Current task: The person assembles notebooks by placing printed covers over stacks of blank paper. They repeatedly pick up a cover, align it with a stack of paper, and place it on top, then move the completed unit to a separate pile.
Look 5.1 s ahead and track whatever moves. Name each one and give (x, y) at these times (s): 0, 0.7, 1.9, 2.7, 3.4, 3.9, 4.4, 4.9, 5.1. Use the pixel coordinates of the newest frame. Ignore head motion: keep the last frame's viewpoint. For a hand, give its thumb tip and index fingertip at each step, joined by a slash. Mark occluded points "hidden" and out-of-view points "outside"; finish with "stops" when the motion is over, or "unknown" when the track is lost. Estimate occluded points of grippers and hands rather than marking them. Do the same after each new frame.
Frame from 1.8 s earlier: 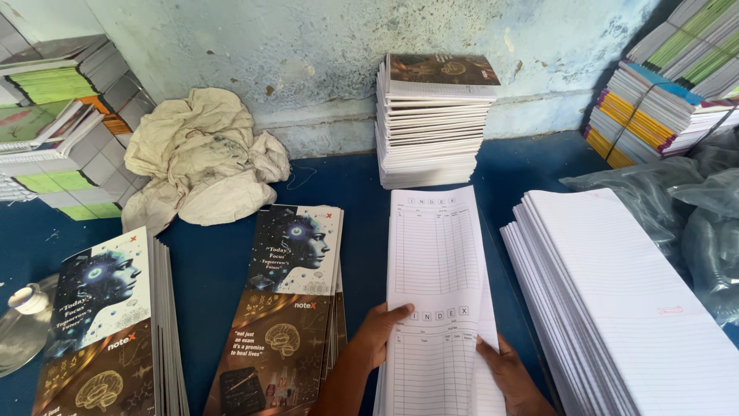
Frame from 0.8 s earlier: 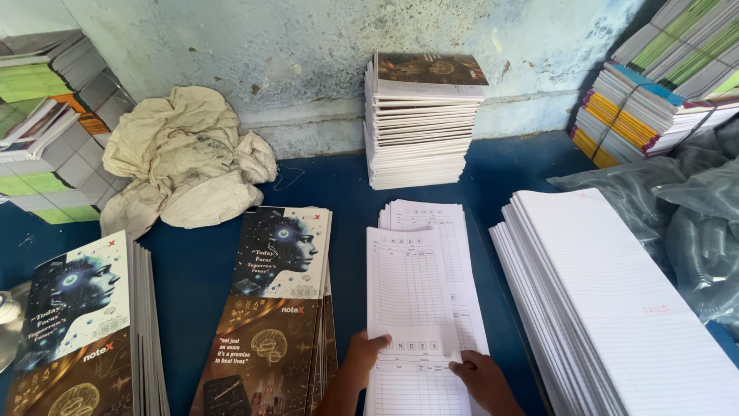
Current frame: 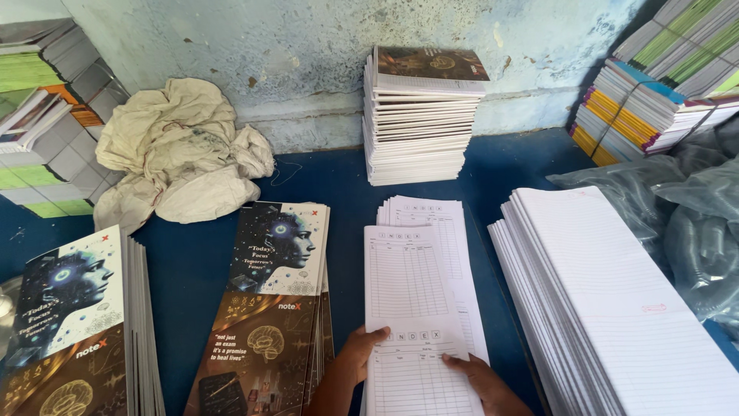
paper bundle with index page: (413, 333) (422, 334) (423, 322) (437, 314) (442, 314) (446, 314) (460, 314) stops
printed noteX notebook cover: (269, 298) (269, 298) (269, 298) (269, 298) (279, 309) (310, 298) (358, 307) (363, 287) (379, 281)
left hand: (389, 329)/(388, 330) (398, 385)/(396, 379) (398, 405)/(395, 392) (360, 359)/(357, 371) (333, 371)/(304, 355) (354, 336)/(341, 342) (399, 361)/(387, 371) (375, 330)/(368, 342) (378, 326)/(373, 337)
right hand: (443, 354)/(443, 364) (447, 353)/(452, 343) (440, 326)/(449, 313) (460, 322)/(467, 302) (468, 324)/(476, 306) (472, 324)/(477, 307) (489, 325)/(492, 307) stops

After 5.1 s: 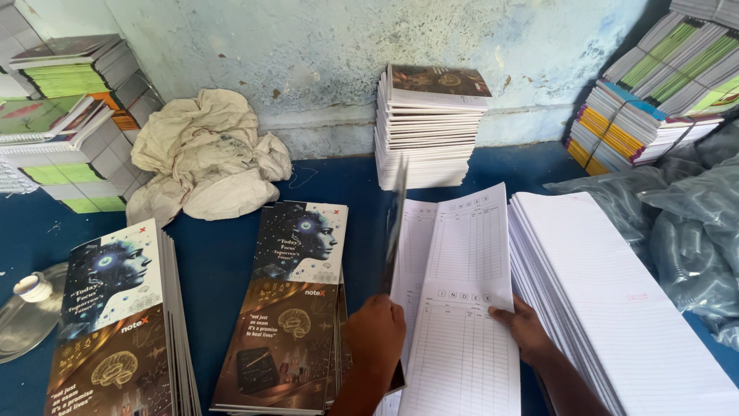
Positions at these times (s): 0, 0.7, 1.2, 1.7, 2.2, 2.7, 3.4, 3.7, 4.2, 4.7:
paper bundle with index page: (466, 300) (484, 299) (527, 284) (537, 266) (481, 288) (474, 295) (477, 277) (486, 269) (491, 266) hidden
printed noteX notebook cover: (394, 266) (411, 276) (431, 292) (431, 303) (403, 286) (416, 298) (418, 287) (426, 280) (439, 271) (439, 268)
left hand: (393, 305)/(388, 314) (424, 321)/(420, 326) (414, 316)/(411, 336) (387, 315)/(382, 334) (408, 330)/(403, 339) (438, 346)/(426, 340) (373, 295)/(380, 295) (374, 285)/(380, 284) (383, 276)/(388, 275) (383, 270)/(394, 270)
right hand: (493, 311)/(495, 295) (510, 306)/(510, 290) (546, 284)/(545, 265) (566, 264)/(565, 243) (507, 288)/(509, 266) (469, 311)/(471, 297) (470, 300)/(467, 290) (478, 293)/(478, 279) (480, 291)/(475, 278) (482, 287)/(480, 275)

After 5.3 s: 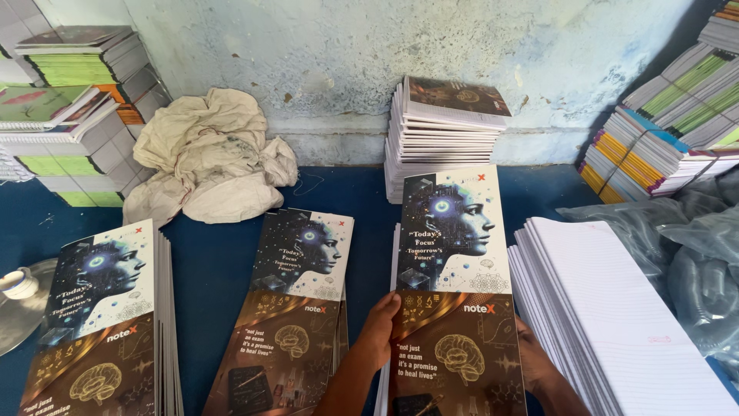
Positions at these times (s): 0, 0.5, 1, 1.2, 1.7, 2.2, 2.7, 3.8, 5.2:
printed noteX notebook cover: (454, 294) (450, 290) (447, 299) (445, 303) (431, 323) (434, 339) (436, 334) (416, 295) (108, 294)
left hand: (396, 295)/(406, 294) (402, 296)/(410, 295) (411, 311)/(409, 304) (409, 315)/(409, 308) (402, 331)/(403, 327) (402, 342)/(402, 334) (403, 335)/(402, 338) (385, 354)/(378, 329) (55, 364)/(45, 333)
right hand: (497, 322)/(492, 312) (491, 322)/(484, 311) (483, 332)/(485, 316) (483, 342)/(477, 318) (478, 349)/(467, 341) (470, 383)/(466, 381) (471, 391)/(473, 374) (448, 345)/(449, 321) (133, 317)/(146, 289)

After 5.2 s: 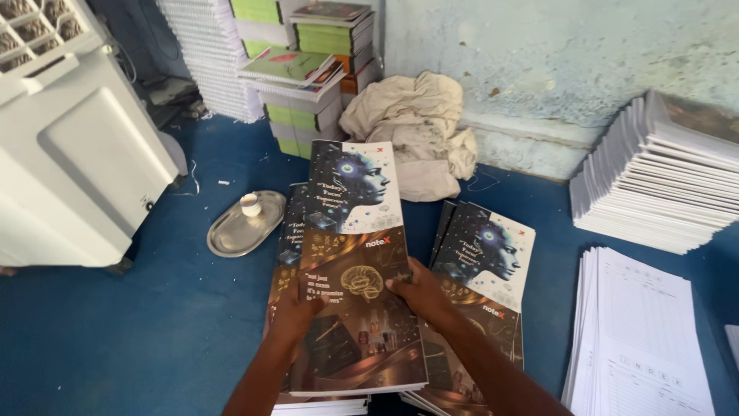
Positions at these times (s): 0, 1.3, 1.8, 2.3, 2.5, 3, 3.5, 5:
printed noteX notebook cover: (356, 254) (322, 281) (323, 283) (320, 285) (326, 280) stops
left hand: (324, 301)/(314, 271) (291, 329)/(276, 318) (290, 331)/(276, 322) (290, 334)/(270, 307) (300, 325)/(278, 298) (408, 309)/(398, 281) (528, 353)/(521, 320) outside
right hand: (388, 283)/(391, 260) (348, 314)/(365, 303) (343, 313)/(368, 311) (419, 281)/(429, 296) (456, 291)/(458, 297) (525, 331)/(521, 339) (611, 387)/(610, 398) outside

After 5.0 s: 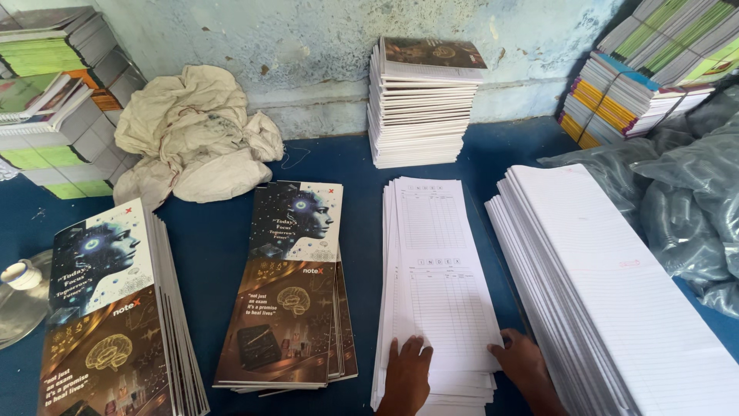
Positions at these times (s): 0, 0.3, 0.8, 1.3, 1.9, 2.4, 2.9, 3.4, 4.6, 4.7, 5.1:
folded white index sheet: (441, 268) (441, 268) (442, 269) (445, 273) (445, 277) (445, 278) (434, 284) (414, 278) (419, 292) stops
left hand: (423, 370)/(429, 351) (422, 371)/(429, 351) (430, 359)/(427, 355) (432, 320)/(434, 330) (452, 312)/(450, 306) (443, 305)/(443, 309) (380, 291)/(380, 293) (335, 314)/(332, 313) (345, 307)/(344, 305) (360, 302)/(359, 296) (407, 288)/(411, 286)
right hand: (490, 348)/(507, 336) (483, 348)/(503, 340) (487, 335)/(493, 345) (472, 331)/(492, 346) (461, 340)/(484, 350) (463, 333)/(478, 350) (488, 326)/(499, 342) (495, 341)/(505, 349) (504, 327)/(517, 315) (506, 318)/(518, 305) (561, 287)/(571, 274)

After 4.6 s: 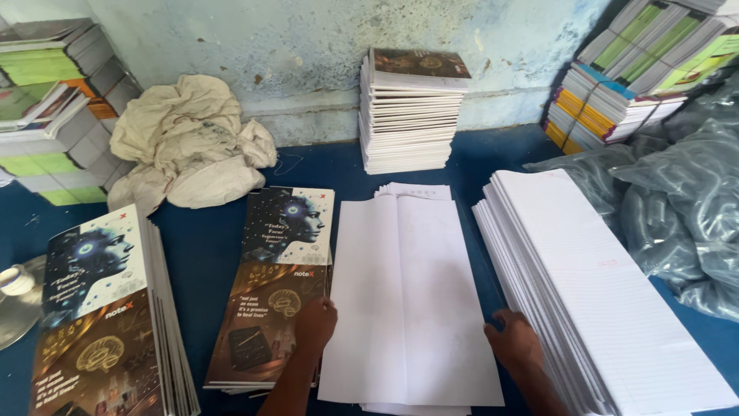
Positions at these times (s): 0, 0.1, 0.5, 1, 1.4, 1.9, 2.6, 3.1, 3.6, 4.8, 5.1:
folded white index sheet: (404, 294) (407, 296) (407, 296) (407, 296) (407, 296) (407, 296) (407, 296) (407, 296) (407, 296) (380, 297) (379, 296)
folded bundle of ruled paper: (580, 268) (580, 268) (580, 268) (589, 271) (594, 272) (591, 274) (573, 286) (550, 284) (546, 282) (448, 281) (443, 280)
left hand: (331, 309)/(331, 307) (346, 303)/(345, 298) (392, 290)/(396, 288) (473, 307)/(471, 305) (548, 344)/(525, 335) (564, 344)/(542, 320) (531, 345)/(518, 323) (507, 340)/(495, 322) (499, 342)/(488, 332) (339, 344)/(308, 320) (328, 340)/(307, 321)
right hand: (486, 326)/(499, 315) (487, 318)/(499, 305) (540, 287)/(549, 274) (568, 307)/(575, 291) (553, 297)/(565, 287) (524, 284)/(539, 287) (562, 300)/(603, 305) (585, 286)/(585, 291) (579, 281)/(584, 268) (472, 282)/(474, 266) (465, 279)/(468, 266)

